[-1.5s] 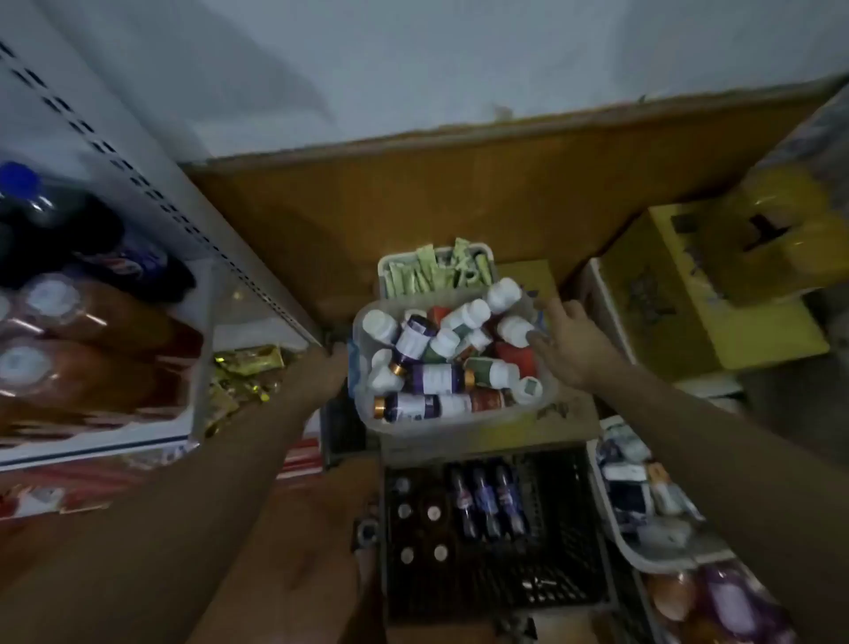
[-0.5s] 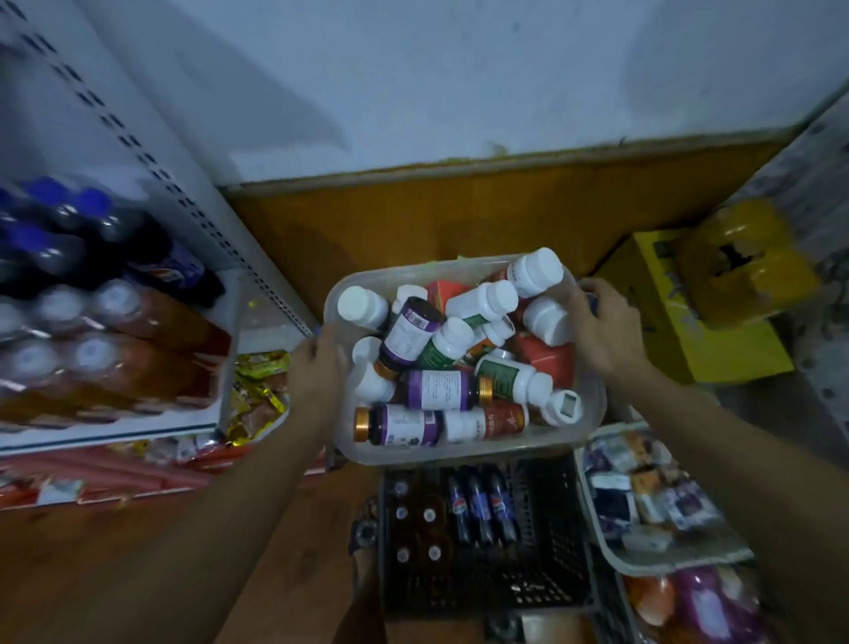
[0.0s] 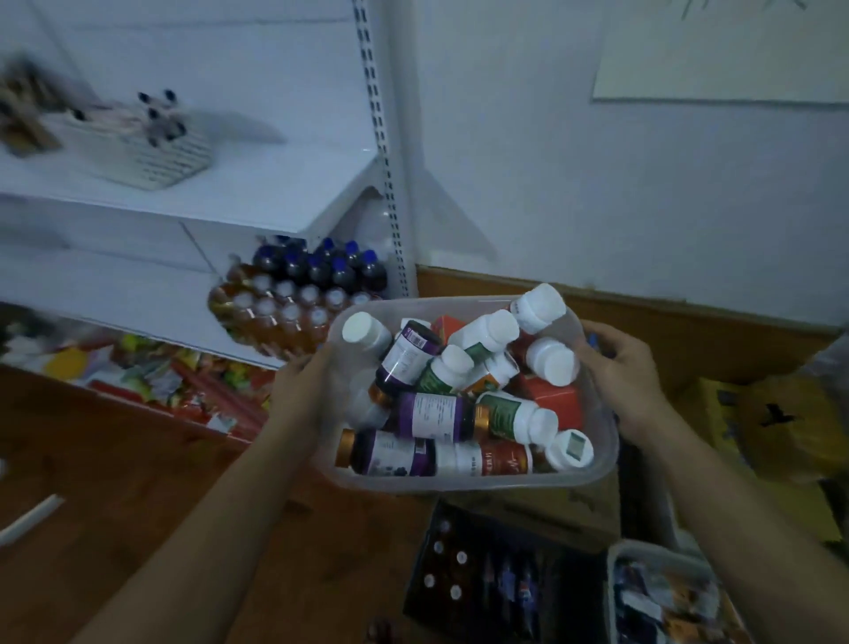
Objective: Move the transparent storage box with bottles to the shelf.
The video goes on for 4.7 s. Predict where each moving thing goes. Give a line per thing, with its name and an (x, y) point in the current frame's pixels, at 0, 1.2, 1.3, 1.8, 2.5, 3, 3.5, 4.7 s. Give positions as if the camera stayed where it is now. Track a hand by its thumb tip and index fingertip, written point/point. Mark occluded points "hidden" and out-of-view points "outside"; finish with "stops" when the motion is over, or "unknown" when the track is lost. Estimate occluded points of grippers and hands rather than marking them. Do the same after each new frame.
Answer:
transparent storage box with bottles: (464, 398) outside outside outside outside outside outside hidden
left hand: (336, 345)/(343, 361) outside outside outside outside outside unknown
right hand: (562, 335)/(564, 321) outside outside outside outside outside outside unknown

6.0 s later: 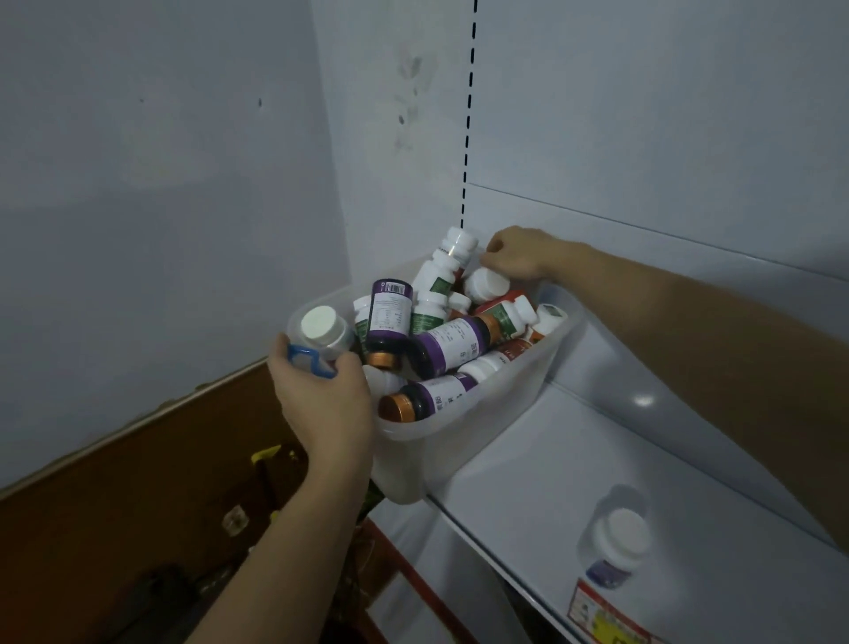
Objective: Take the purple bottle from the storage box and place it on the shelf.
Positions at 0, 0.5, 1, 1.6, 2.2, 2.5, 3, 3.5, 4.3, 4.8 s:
purple bottle with copper cap: (454, 344) (454, 344) (454, 344) (458, 325) (307, 292) (286, 307) (268, 324) (312, 333) outside hidden
purple bottle with copper cap: (389, 320) (389, 320) (389, 320) (389, 320) (389, 320) (405, 318) (423, 297) (519, 310) outside hidden
left hand: (346, 355)/(277, 332) (359, 340)/(291, 323) (319, 338)/(294, 307) (443, 335)/(426, 285) (337, 317)/(315, 292) (315, 330)/(296, 301) (300, 337)/(294, 306) (310, 344)/(337, 308) outside unknown
right hand: (482, 255)/(489, 256) (481, 257)/(482, 258) (533, 321)/(484, 293) (489, 321)/(473, 294) (428, 284)/(403, 253) (404, 338)/(358, 312) (397, 338)/(382, 292) (511, 308)/(489, 291) outside unknown

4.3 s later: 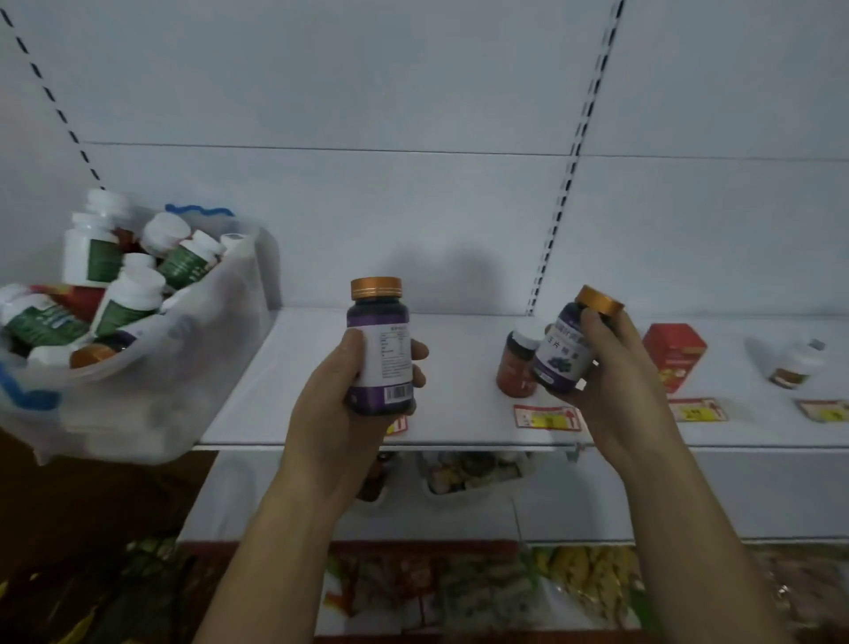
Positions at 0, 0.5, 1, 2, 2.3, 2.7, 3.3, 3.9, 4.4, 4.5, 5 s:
purple bottle with copper cap: (379, 348) (689, 382) outside outside outside outside outside outside outside outside outside
purple bottle with copper cap: (573, 341) outside outside outside outside outside outside outside stops
left hand: (361, 336)/(400, 325) (702, 354)/(710, 357) outside outside outside outside outside outside outside outside outside
right hand: (587, 315)/(575, 300) outside outside outside outside outside outside outside outside outside outside

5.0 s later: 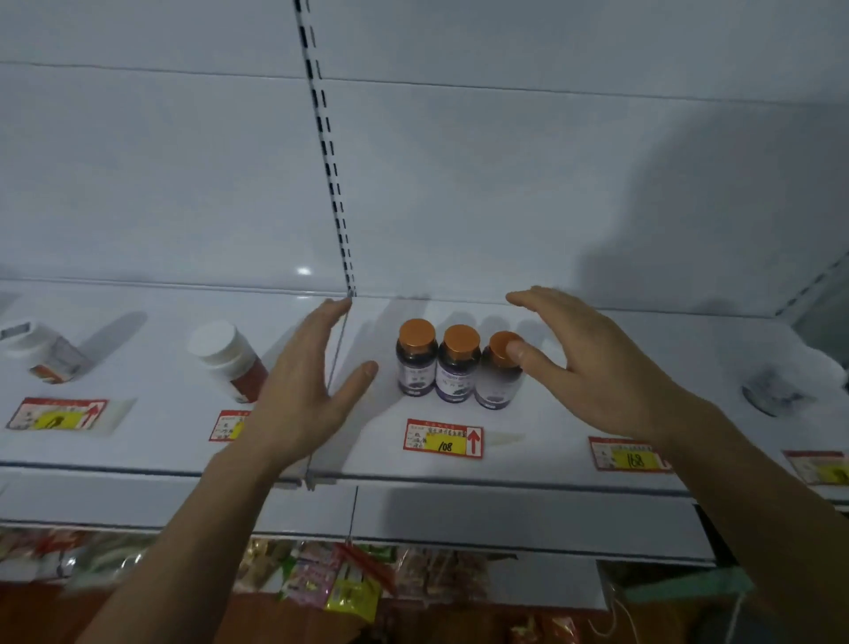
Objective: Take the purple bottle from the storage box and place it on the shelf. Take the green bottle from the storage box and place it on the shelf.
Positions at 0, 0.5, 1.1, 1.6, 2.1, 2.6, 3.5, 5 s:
left hand: (377, 362)/(347, 299) outside outside outside outside outside outside outside
right hand: (513, 343)/(509, 295) (57, 379)/(80, 272) outside outside outside outside outside outside

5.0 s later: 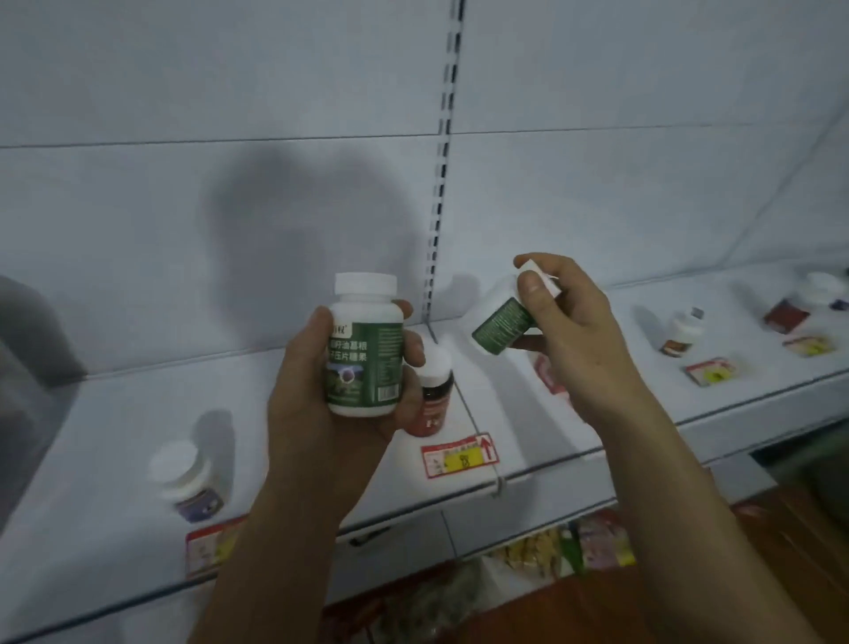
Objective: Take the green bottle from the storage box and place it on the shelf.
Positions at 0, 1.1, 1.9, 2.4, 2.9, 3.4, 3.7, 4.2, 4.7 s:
white bottle with green label: (365, 345) outside outside outside outside outside outside outside outside
white bottle with green label: (511, 311) outside outside outside outside stops
left hand: (337, 311)/(415, 314) outside outside outside outside outside outside outside outside
right hand: (529, 275)/(517, 264) outside outside outside outside outside outside outside outside

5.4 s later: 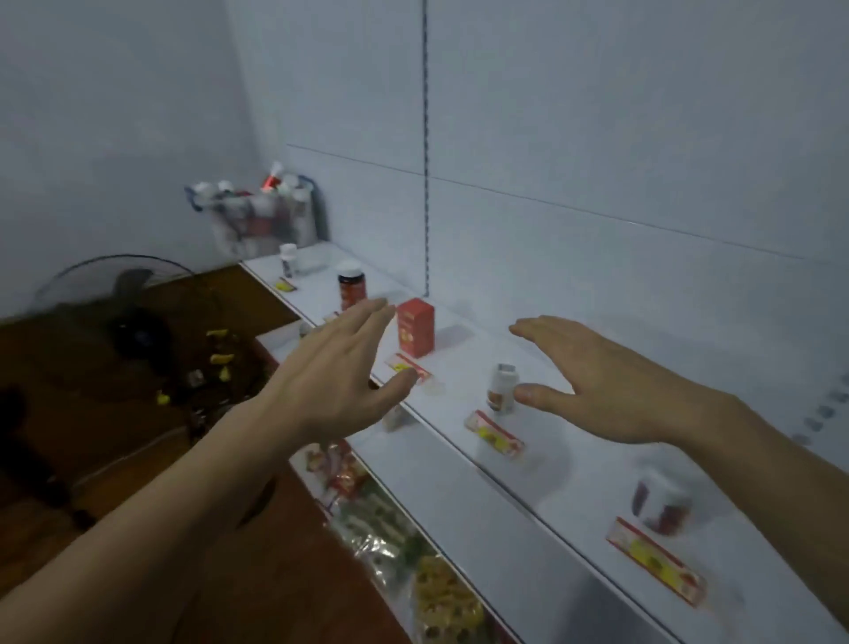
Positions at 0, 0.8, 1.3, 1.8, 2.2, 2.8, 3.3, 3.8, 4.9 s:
white bottle with green label: hidden (227, 196) (227, 196) (228, 195) (221, 159) (218, 165) (222, 148) (274, 204) (591, 473)
white bottle with green label: hidden (275, 196) (275, 196) (275, 196) (275, 196) (274, 193) (281, 172) (353, 238) outside
left hand: (419, 365)/(394, 296) (186, 202)/(179, 177) (179, 175)/(175, 159) (199, 168)/(204, 157) (225, 164)/(231, 154) (219, 159)/(232, 164) (219, 136)/(237, 142) (273, 184)/(282, 194) (594, 412)/(607, 473)
right hand: (519, 386)/(511, 319) (244, 198)/(244, 176) (207, 178)/(210, 174) (219, 186)/(224, 184) (229, 148)/(228, 147) (276, 195)/(275, 186) (284, 162)/(287, 162) (356, 216)/(361, 225) outside/(758, 643)

